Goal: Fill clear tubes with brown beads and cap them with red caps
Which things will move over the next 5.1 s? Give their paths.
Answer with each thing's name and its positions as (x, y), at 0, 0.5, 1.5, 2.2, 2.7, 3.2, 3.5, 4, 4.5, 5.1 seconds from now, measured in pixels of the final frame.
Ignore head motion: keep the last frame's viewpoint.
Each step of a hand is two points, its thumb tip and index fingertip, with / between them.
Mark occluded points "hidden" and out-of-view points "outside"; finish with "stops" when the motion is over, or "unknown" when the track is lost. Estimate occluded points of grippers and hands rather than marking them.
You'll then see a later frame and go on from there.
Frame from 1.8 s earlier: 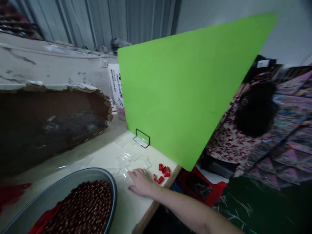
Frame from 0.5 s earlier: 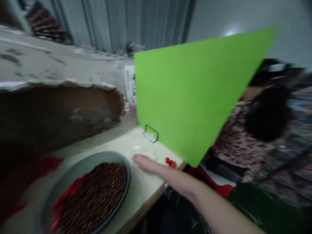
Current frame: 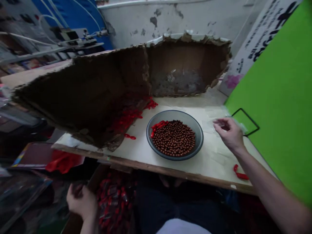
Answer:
clear plastic tube: (219, 124) (204, 125) (173, 128) (171, 123) (170, 129) (149, 118) (148, 119) (157, 121) (167, 127) (164, 131)
red plastic cap: hidden hidden hidden hidden hidden hidden (162, 123) (175, 115) (173, 123) (170, 130)
left hand: (89, 183)/(76, 182) (158, 132)/(160, 125) (166, 130)/(168, 126) (170, 125)/(171, 122) (172, 126)/(171, 125) (152, 121)/(150, 115) (150, 123)/(148, 116) (151, 117)/(159, 116) (169, 126)/(170, 122) (166, 128)/(169, 126)
right hand: (213, 126)/(214, 120) (175, 130)/(173, 134) (174, 133)/(171, 127) (175, 129)/(170, 116) (173, 126)/(173, 124) (172, 121)/(169, 121) (166, 124)/(165, 123) (175, 118)/(174, 116) (172, 121)/(170, 119) (169, 131)/(165, 127)

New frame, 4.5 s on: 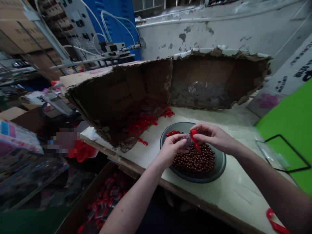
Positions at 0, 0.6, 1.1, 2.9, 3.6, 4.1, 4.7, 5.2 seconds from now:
red plastic cap: (195, 138) (189, 145) (192, 139) hidden hidden hidden hidden hidden
clear plastic tube: hidden hidden hidden (250, 182) (211, 161) (186, 148) (192, 141) (192, 147)
left hand: (189, 140)/(190, 136) (186, 143)/(188, 140) (187, 135)/(185, 137) (105, 197)/(106, 198) (180, 143)/(183, 136) (174, 141)/(176, 135) (194, 146)/(192, 136) (192, 156)/(196, 142)
right hand: (194, 136)/(191, 133) (189, 146)/(184, 141) (209, 143)/(204, 131) (253, 182)/(249, 177) (189, 140)/(186, 142) (185, 153)/(182, 150) (198, 140)/(192, 135) (200, 151)/(199, 148)

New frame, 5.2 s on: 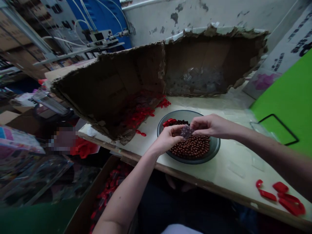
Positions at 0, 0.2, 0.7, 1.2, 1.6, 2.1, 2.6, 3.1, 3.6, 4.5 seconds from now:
clear plastic tube: (186, 132) (187, 135) (187, 129) (175, 125) (159, 124) (168, 126) (168, 128) (183, 130) stops
red plastic cap: hidden hidden hidden hidden (168, 122) (172, 119) (176, 114) (195, 114) (190, 118) (186, 124)
left hand: (187, 140)/(190, 127) (186, 143)/(190, 129) (182, 137)/(187, 124) (178, 127)/(177, 122) (162, 126)/(160, 121) (168, 130)/(170, 122) (169, 126)/(169, 124) (188, 130)/(187, 128) stops
right hand: (193, 134)/(193, 132) (194, 137)/(193, 135) (194, 128)/(186, 123) (198, 122)/(188, 116) (172, 122)/(170, 120) (171, 125)/(170, 124) (177, 114)/(173, 115) (194, 114)/(195, 115) (194, 122)/(197, 119) (191, 130)/(192, 130)

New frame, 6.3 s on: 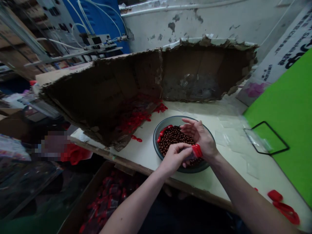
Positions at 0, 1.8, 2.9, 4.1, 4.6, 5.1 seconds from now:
clear plastic tube: hidden hidden hidden (183, 133) (150, 128) (158, 132)
left hand: (194, 148)/(195, 151) (122, 152)/(119, 146) (166, 134)/(168, 130) (182, 135)/(182, 129) (149, 129)/(147, 126) (158, 134)/(157, 129)
right hand: (200, 121)/(184, 119) (223, 153)/(225, 139) (182, 145)/(181, 148) (190, 131)/(188, 128) (174, 129)/(173, 127) (172, 130)/(173, 127)

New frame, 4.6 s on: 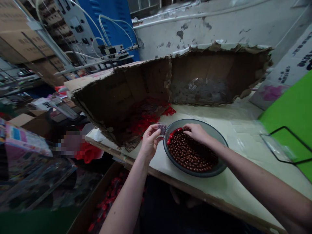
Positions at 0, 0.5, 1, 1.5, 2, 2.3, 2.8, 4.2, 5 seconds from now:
clear plastic tube: (162, 129) (169, 134) (187, 139) (191, 141) (191, 149) (197, 153) (198, 153) hidden hidden
red plastic cap: (180, 130) (180, 131) (190, 131) (193, 133) (192, 138) (201, 145) (205, 149) hidden hidden
left hand: (162, 130)/(159, 128) (170, 136)/(168, 131) (191, 140)/(192, 134) (194, 142)/(195, 136) (194, 146)/(196, 143) (199, 149)/(199, 148) (200, 140)/(198, 149) (120, 179)/(119, 178) (178, 140)/(180, 135)
right hand: (184, 131)/(183, 130) (182, 133)/(183, 130) (192, 138)/(191, 133) (198, 139)/(194, 134) (198, 146)/(193, 141) (199, 125)/(191, 132) (195, 127)/(190, 131) (259, 161)/(260, 157) (193, 147)/(193, 150)

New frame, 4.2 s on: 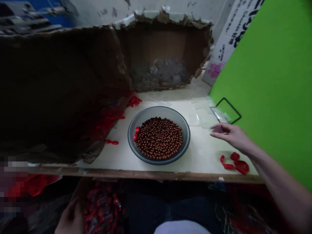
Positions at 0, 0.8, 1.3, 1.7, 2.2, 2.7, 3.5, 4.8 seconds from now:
clear plastic tube: hidden hidden (156, 134) (154, 127) (145, 131) (112, 137) (148, 132) (159, 147)
red plastic cap: (136, 133) (136, 133) (136, 133) (136, 133) (135, 135) (133, 136) (147, 122) (162, 137)
left hand: (82, 203)/(82, 201) (140, 135)/(142, 129) (144, 136)/(146, 127) (155, 134)/(155, 123) (143, 137)/(143, 127) (111, 137)/(113, 134) (149, 133)/(150, 128) (159, 142)/(162, 140)
right hand: (209, 133)/(209, 129) (160, 136)/(160, 139) (156, 138)/(156, 132) (156, 131)/(152, 119) (162, 131)/(164, 129) (137, 132)/(134, 132) (152, 131)/(151, 126) (153, 112)/(147, 119)

